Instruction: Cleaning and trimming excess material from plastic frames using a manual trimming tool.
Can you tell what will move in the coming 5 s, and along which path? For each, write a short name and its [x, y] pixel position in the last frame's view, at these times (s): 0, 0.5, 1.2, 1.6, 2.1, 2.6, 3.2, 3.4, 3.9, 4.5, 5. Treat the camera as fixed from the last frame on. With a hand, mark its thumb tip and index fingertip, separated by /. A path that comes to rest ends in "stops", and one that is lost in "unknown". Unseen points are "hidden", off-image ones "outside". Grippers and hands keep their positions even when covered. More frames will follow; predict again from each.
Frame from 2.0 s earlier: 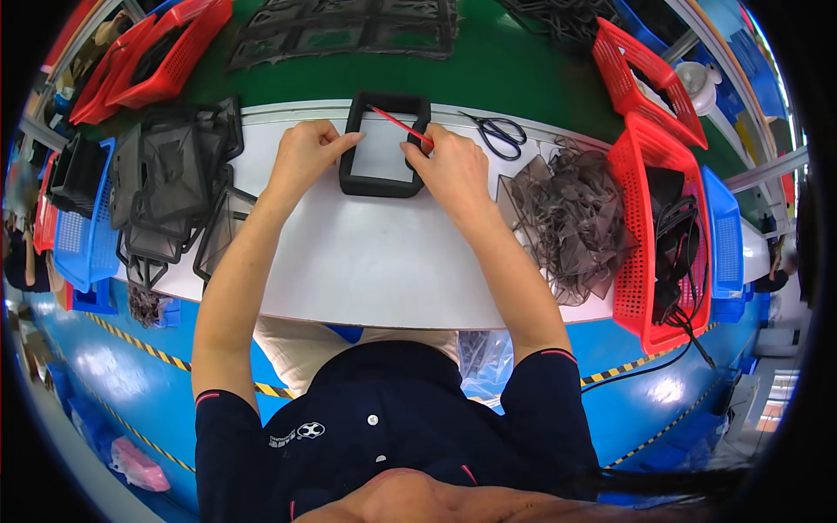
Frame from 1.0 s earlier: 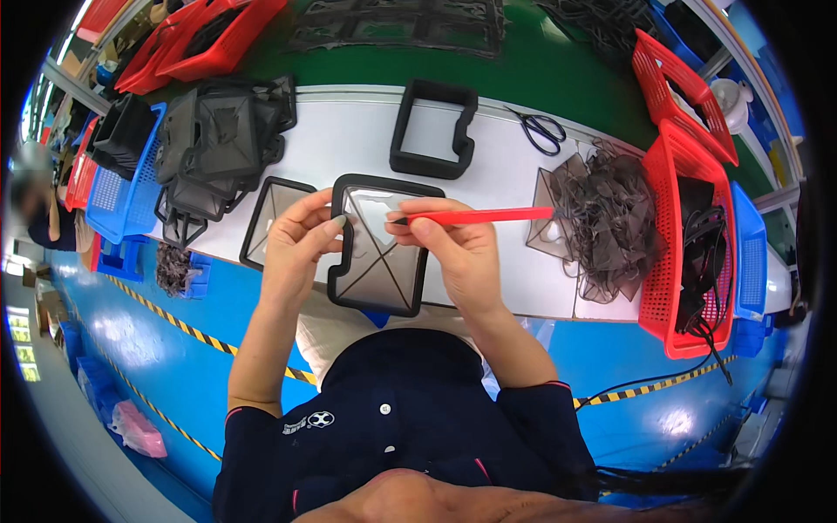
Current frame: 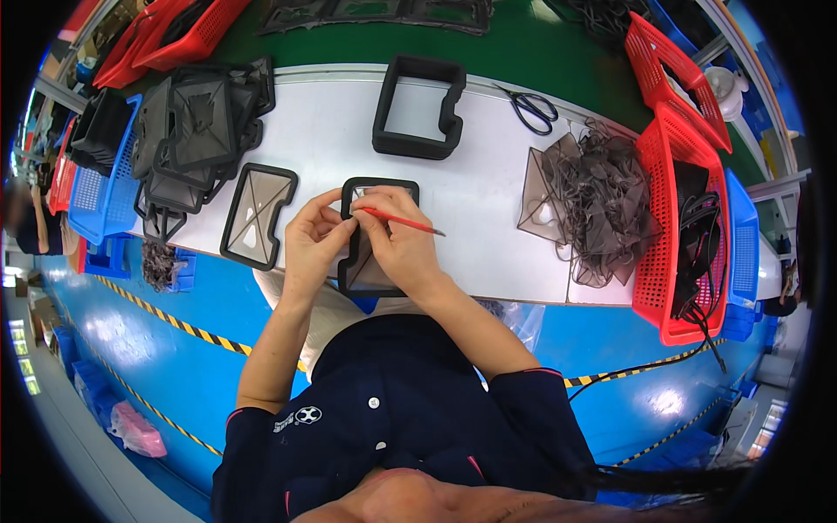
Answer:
red trimming knife: [399, 220] [596, 231] [481, 162] [587, 181] [507, 163] [524, 206] [637, 205] [569, 210] [436, 209] [428, 214] [415, 250]
black notched plastic frame: [379, 237] [383, 198] [415, 235] [363, 220] [371, 240] [370, 235] [356, 224] [374, 239] [385, 249] stops
translucent gray film scrap: [374, 251] [493, 196] [445, 243] [476, 215] [458, 231] [466, 240] [579, 173] hidden hidden hidden hidden
left hand: [353, 221]/[346, 192] [307, 206]/[299, 189] [386, 187]/[390, 159] [301, 209]/[304, 174] [390, 214]/[386, 189] [370, 191]/[360, 186] [392, 244]/[376, 228] [381, 226]/[377, 200] [356, 235]/[354, 209] [359, 239]/[351, 211] [367, 237]/[353, 204]
right hand: [365, 213]/[362, 205] [563, 205]/[564, 198] [444, 197]/[441, 193] [535, 195]/[531, 193] [460, 194]/[455, 193] [497, 232]/[497, 230] [588, 178]/[589, 168] [522, 200]/[510, 186] [383, 215]/[369, 211] [368, 223]/[358, 220] [379, 227]/[374, 216]

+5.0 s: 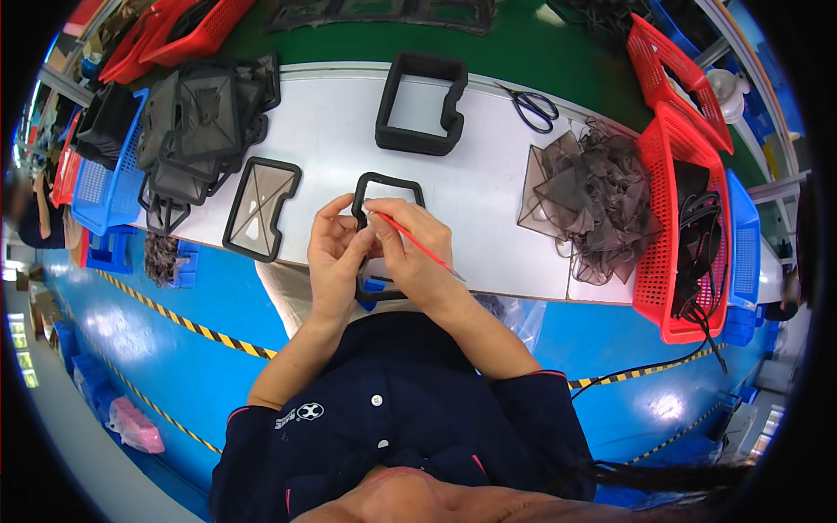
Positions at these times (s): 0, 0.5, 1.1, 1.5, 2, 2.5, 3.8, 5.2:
red trimming knife: [416, 243] [625, 218] [625, 218] [444, 189] [409, 168] stops
black scissors: [530, 106] [530, 106] [530, 106] [530, 106] [529, 107] [523, 117] [364, 231] [363, 236]
black notched plastic frame: [388, 237] [334, 194] [327, 225] [334, 224] [339, 216] [335, 214] [334, 203] [346, 208]
left hand: [369, 229]/[355, 197] [277, 206]/[279, 198] [292, 223]/[288, 194] [302, 221]/[303, 202] [300, 221]/[296, 209] [281, 217]/[304, 216] [296, 247]/[306, 228] [308, 252]/[314, 229]
right hand: [380, 218]/[376, 208] [598, 187]/[598, 183] [597, 188]/[600, 178] [448, 234]/[448, 206] [549, 123]/[540, 99] [551, 111]/[544, 86] [396, 236]/[359, 225] [400, 231]/[360, 226]

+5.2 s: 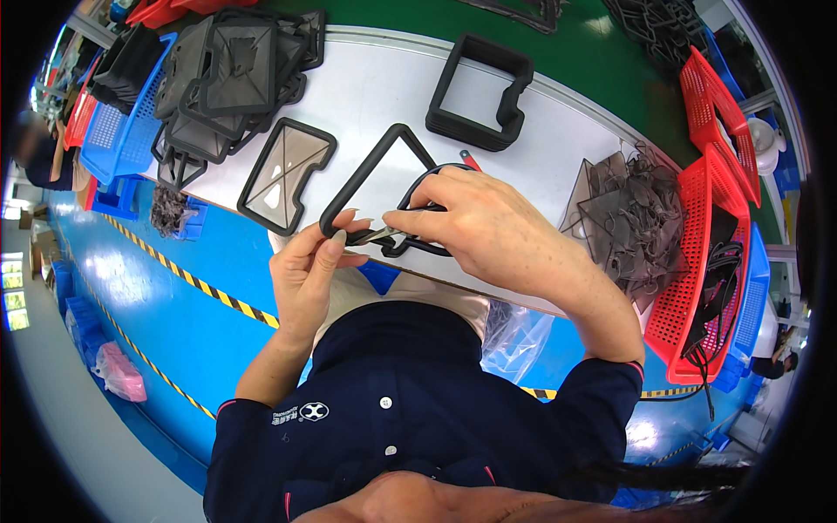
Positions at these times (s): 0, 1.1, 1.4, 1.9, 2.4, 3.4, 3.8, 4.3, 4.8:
black scissors: [403, 226] [408, 228] [408, 230] [406, 231] [405, 239] [545, 170] [409, 232] stops
right hand: [446, 228]/[403, 217] [447, 235]/[410, 221] [448, 236]/[412, 223] [446, 237]/[410, 226] [433, 248]/[399, 233] [537, 182]/[530, 147] [435, 251]/[404, 225] stops

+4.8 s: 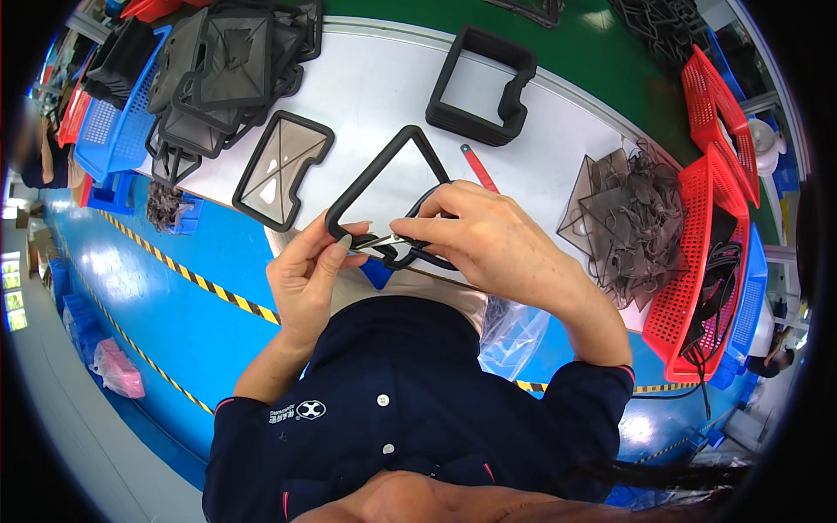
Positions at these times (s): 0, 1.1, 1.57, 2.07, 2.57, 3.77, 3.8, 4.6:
black scissors: [411, 233] [407, 234] [406, 235] [428, 221] [515, 182] [588, 128] stops
black notched plastic frame: [392, 196] [388, 203] [386, 205] [388, 206] [392, 206] [388, 204] [389, 204] [501, 62]
left hand: [341, 239]/[338, 203] [337, 237]/[335, 201] [337, 239]/[333, 203] [338, 240]/[334, 202] [339, 234]/[335, 197] [329, 226]/[320, 178] [330, 227]/[320, 178] [451, 61]/[412, 96]
right hand: [436, 250]/[406, 227] [433, 250]/[403, 230] [431, 254]/[403, 232] [447, 241]/[420, 213] [526, 190]/[520, 149] [540, 145]/[545, 125] [503, 165]/[511, 141] [524, 57]/[542, 46]

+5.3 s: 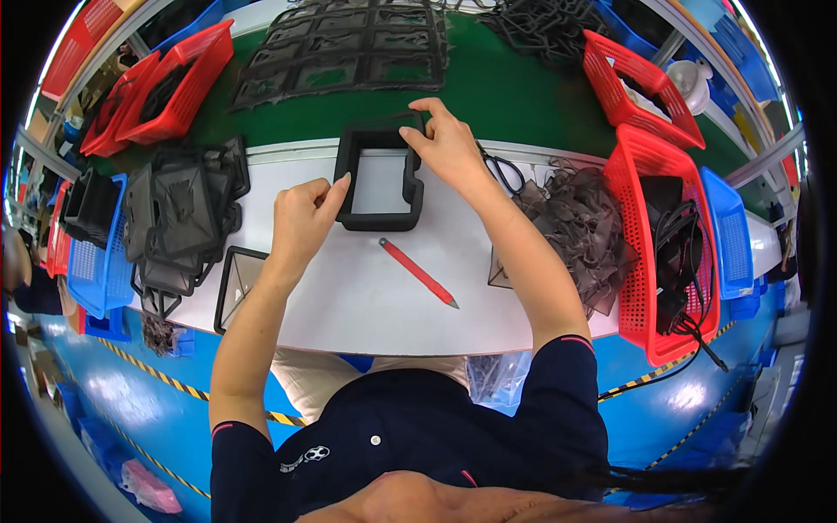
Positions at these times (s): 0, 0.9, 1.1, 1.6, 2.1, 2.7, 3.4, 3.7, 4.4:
red trimming knife: [418, 272] [418, 272] [418, 272] [422, 260] [420, 289] [375, 283] [367, 306] [485, 281] [445, 306]
black notched plastic frame: [241, 288] [241, 288] [241, 288] [269, 312] [333, 318] [338, 322] [343, 324] [330, 303] [312, 321]
translucent gray film scrap: hidden hidden hidden [287, 301] [341, 314] [345, 326] [343, 326] [390, 284] [432, 254]
left hand: [344, 178]/[318, 213] [328, 173]/[309, 207] [246, 214]/[243, 232] [268, 300]/[268, 270] [322, 309]/[311, 282] [323, 314]/[312, 292] [321, 315]/[311, 297] [278, 299]/[275, 291] [312, 312]/[303, 290]
right hand: [404, 132]/[418, 110] [409, 132]/[426, 117] [434, 216]/[441, 197] [440, 277]/[434, 257] [387, 285]/[386, 277] [329, 303]/[322, 297] [340, 299]/[335, 291] [443, 263]/[442, 256] [389, 307]/[381, 290]

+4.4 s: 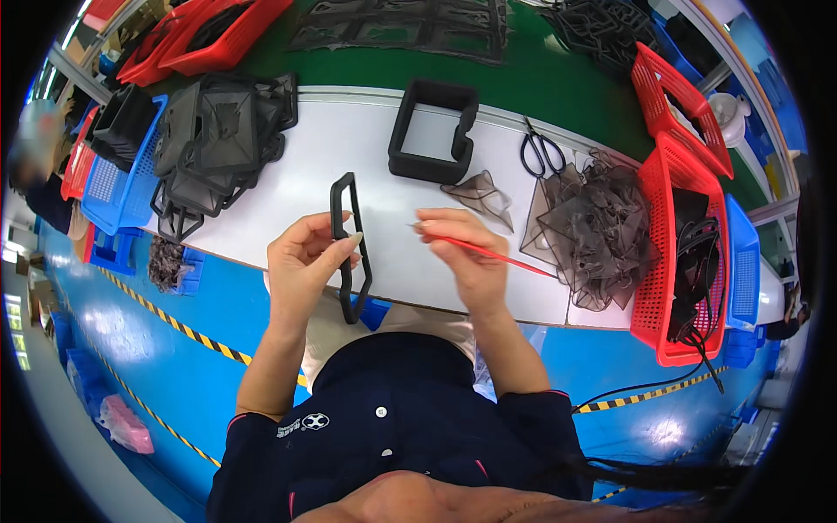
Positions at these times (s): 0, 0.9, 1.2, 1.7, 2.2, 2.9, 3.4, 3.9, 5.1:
red trimming knife: [489, 254] [472, 278] [527, 214] [617, 214] [627, 246] [459, 244] [442, 280] [506, 260] [470, 227]
black notched plastic frame: [349, 248] [367, 279] [377, 250] [367, 240] [364, 240] [375, 257] [387, 259] [402, 258] [401, 241]
translucent gray film scrap: [481, 197] [481, 197] [482, 203] [566, 181] [579, 210] hidden hidden hidden hidden
left hand: [351, 240]/[345, 218] [377, 274]/[376, 239] [344, 230]/[345, 206] [297, 242]/[308, 216] [326, 246]/[337, 243] [360, 213]/[361, 197] [344, 243]/[369, 229] [333, 239]/[359, 222] [372, 232]/[366, 209]
right hand: [432, 246]/[429, 226] [400, 258]/[396, 240] [483, 204]/[480, 194] [583, 194]/[580, 189] [602, 216]/[608, 207] [414, 236]/[401, 223] [383, 265]/[381, 245] [461, 241]/[457, 222] [425, 226]/[413, 216]

